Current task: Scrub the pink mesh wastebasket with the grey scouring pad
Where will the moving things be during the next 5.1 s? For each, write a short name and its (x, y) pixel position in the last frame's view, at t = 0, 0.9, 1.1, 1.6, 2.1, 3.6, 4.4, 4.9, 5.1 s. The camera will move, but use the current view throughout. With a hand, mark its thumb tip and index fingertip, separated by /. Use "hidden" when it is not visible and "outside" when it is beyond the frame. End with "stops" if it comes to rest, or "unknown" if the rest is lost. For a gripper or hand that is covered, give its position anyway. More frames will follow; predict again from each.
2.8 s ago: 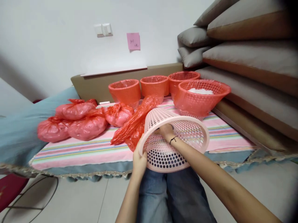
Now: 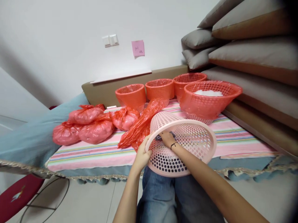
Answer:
grey scouring pad: (162, 136) (179, 173) (194, 168) (164, 135) (159, 135) (175, 163) (161, 135) (163, 149) (166, 162)
left hand: (152, 152)/(155, 136) (150, 148)/(156, 134) (150, 145)/(158, 130) (154, 151)/(154, 137) (153, 152)/(154, 138) (157, 145)/(152, 129) (154, 154)/(153, 142) (156, 154)/(154, 141) (157, 152)/(155, 141)
right hand: (158, 139)/(159, 135) (180, 179)/(171, 178) (191, 179)/(187, 180) (169, 138)/(163, 132) (156, 138)/(156, 133) (181, 159)/(175, 160) (161, 137)/(162, 133) (168, 150)/(164, 148) (173, 164)/(165, 160)

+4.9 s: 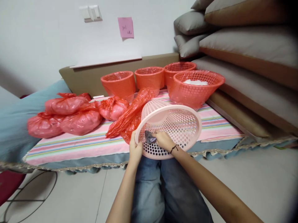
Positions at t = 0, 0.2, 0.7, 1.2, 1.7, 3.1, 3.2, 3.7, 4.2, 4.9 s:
grey scouring pad: (150, 137) (152, 149) (162, 159) (161, 145) (161, 119) (170, 155) (180, 150) (157, 126) (155, 139) (151, 160)
left hand: (142, 141)/(141, 130) (143, 140)/(141, 129) (139, 137)/(142, 125) (143, 138)/(135, 123) (141, 141)/(140, 127) (140, 137)/(140, 126) (138, 136)/(141, 125) (143, 140)/(137, 128) (141, 142)/(138, 131) (140, 140)/(135, 131)
right hand: (155, 138)/(151, 136) (158, 150)/(152, 147) (162, 162)/(154, 160) (167, 143)/(157, 141) (147, 122)/(148, 117) (168, 160)/(163, 160) (173, 160)/(169, 159) (165, 129)/(157, 124) unknown

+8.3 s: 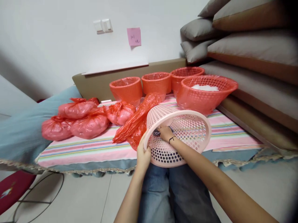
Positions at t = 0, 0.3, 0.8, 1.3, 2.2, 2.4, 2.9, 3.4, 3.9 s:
pink mesh wastebasket: (176, 135) (174, 135) (169, 138) (172, 137) (175, 137) (175, 137) (174, 137) (172, 139) (169, 138)
grey scouring pad: (157, 132) (160, 146) (180, 168) (160, 130) (161, 146) (167, 154) (182, 162) (178, 160) (167, 147)
left hand: (150, 146)/(150, 133) (148, 145)/(150, 132) (143, 138)/(151, 125) (146, 144)/(147, 133) (146, 146)/(150, 133) (147, 146)/(151, 134) (146, 143)/(150, 132) (145, 135)/(143, 119) (161, 150)/(156, 141)
right hand: (156, 134)/(156, 130) (166, 148)/(163, 148) (180, 169)/(173, 169) (167, 131)/(160, 127) (166, 150)/(160, 144) (170, 161)/(162, 154) (183, 170)/(175, 168) (183, 161)/(172, 157) (170, 150)/(167, 140)

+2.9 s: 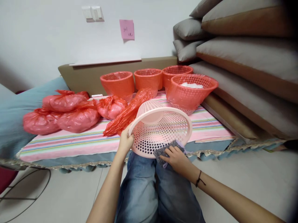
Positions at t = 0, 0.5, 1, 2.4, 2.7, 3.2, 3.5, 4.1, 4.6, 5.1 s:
grey scouring pad: (167, 152) (163, 149) (153, 138) (148, 146) (148, 146) (154, 149) (153, 155) (150, 155) (154, 148) (156, 151)
left hand: (134, 134)/(139, 125) (133, 127)/(132, 112) (147, 140)/(143, 131) (144, 142)/(143, 137) (148, 141)/(146, 134) (150, 143)/(150, 137) (150, 142)/(147, 140) (138, 138)/(140, 137) (142, 141)/(141, 137) (141, 140)/(144, 149)
right hand: (167, 158)/(160, 157) (167, 150)/(157, 147) (156, 140)/(154, 132) (148, 148)/(147, 138) (150, 145)/(147, 136) (153, 144)/(156, 133) (150, 153)/(150, 142) (151, 167)/(147, 151) (163, 144)/(163, 137) (172, 139)/(167, 144)

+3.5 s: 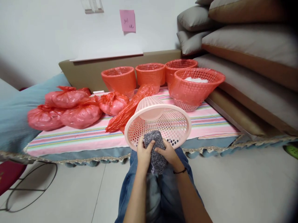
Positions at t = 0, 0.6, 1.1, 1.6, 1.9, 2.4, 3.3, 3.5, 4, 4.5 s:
grey scouring pad: (156, 151) (152, 151) (156, 144) (159, 147) (158, 147) (158, 148) (154, 144) (153, 146) (155, 157) (157, 158)
left hand: (153, 138)/(149, 136) (140, 134)/(143, 133) (145, 137)/(143, 133) (143, 136)/(146, 144) (142, 135)/(147, 139) (147, 135)/(150, 138) (149, 137)/(147, 139) (145, 136)/(149, 138) (153, 139)/(149, 136) (156, 147)/(150, 137)
right hand: (153, 149)/(152, 138) (154, 163)/(149, 147) (166, 140)/(165, 133) (175, 135)/(170, 139) (172, 136)/(167, 133) unknown

